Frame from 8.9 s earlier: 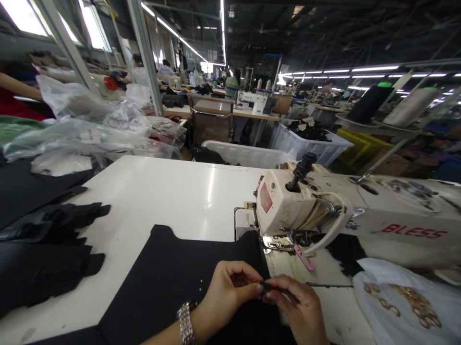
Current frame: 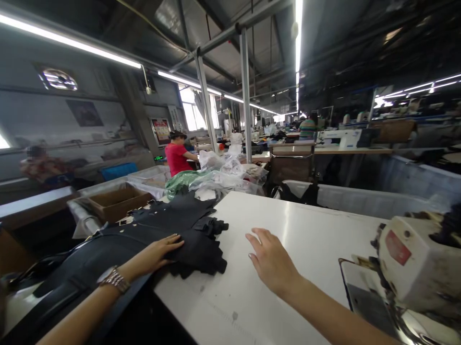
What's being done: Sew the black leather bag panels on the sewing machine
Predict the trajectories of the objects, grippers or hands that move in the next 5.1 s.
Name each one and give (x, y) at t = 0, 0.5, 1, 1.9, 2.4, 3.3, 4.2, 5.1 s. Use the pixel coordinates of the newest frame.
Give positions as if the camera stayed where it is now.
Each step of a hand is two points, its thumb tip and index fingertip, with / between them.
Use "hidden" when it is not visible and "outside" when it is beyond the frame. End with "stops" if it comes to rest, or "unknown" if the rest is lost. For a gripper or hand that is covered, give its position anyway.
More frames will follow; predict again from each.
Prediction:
black leather bag panel: (137, 240) (222, 295) (287, 329) outside outside outside stops
left hand: (173, 256)/(183, 241) outside unknown
right hand: (256, 249)/(246, 233) (295, 327)/(295, 267) outside outside outside outside outside unknown

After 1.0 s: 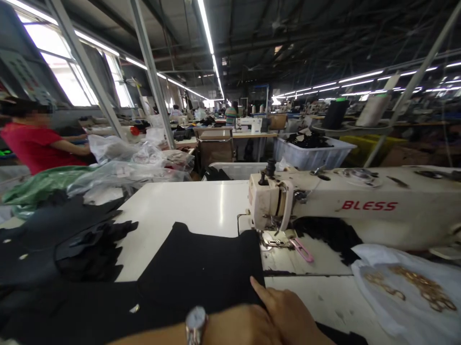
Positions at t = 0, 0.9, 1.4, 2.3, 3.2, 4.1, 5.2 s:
black leather bag panel: (187, 292) (219, 293) (220, 288) (216, 286) stops
short black strap: hidden hidden hidden (285, 266) (297, 288) (296, 284) (288, 269)
gold metal ring: hidden hidden hidden hidden hidden (392, 291) (296, 267)
right hand: (263, 305)/(252, 282) (268, 311)/(262, 288) (302, 227)/(306, 229) (293, 260)/(292, 267) (308, 280)/(306, 287) (398, 294)/(399, 297) (296, 265)/(299, 270)

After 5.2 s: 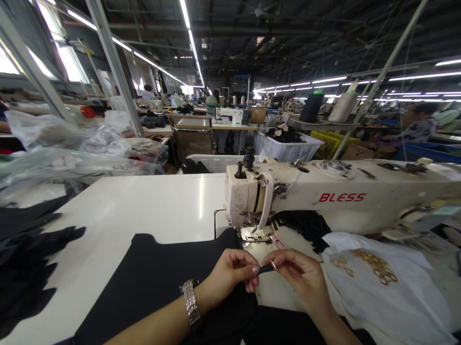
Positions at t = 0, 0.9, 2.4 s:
gold metal ring: (273, 265) (263, 258) (264, 272)
right hand: (274, 263)/(276, 269) (270, 272)/(261, 255) (261, 270)/(266, 273)

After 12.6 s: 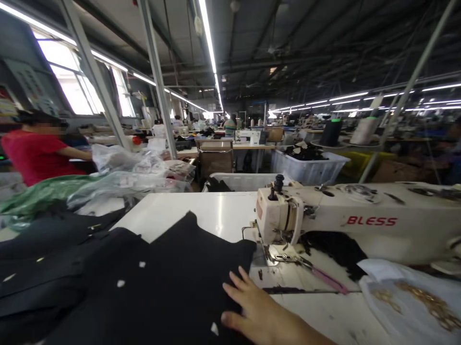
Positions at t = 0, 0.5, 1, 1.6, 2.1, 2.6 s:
black leather bag panel: (162, 292) (219, 315) (224, 305) stops
short black strap: hidden hidden hidden hidden (298, 268) (293, 289)
right hand: (227, 312)/(225, 279) outside/(256, 314) outside/(274, 332) (298, 238)/(301, 239) (307, 270)/(310, 285) (301, 295)/(306, 309)

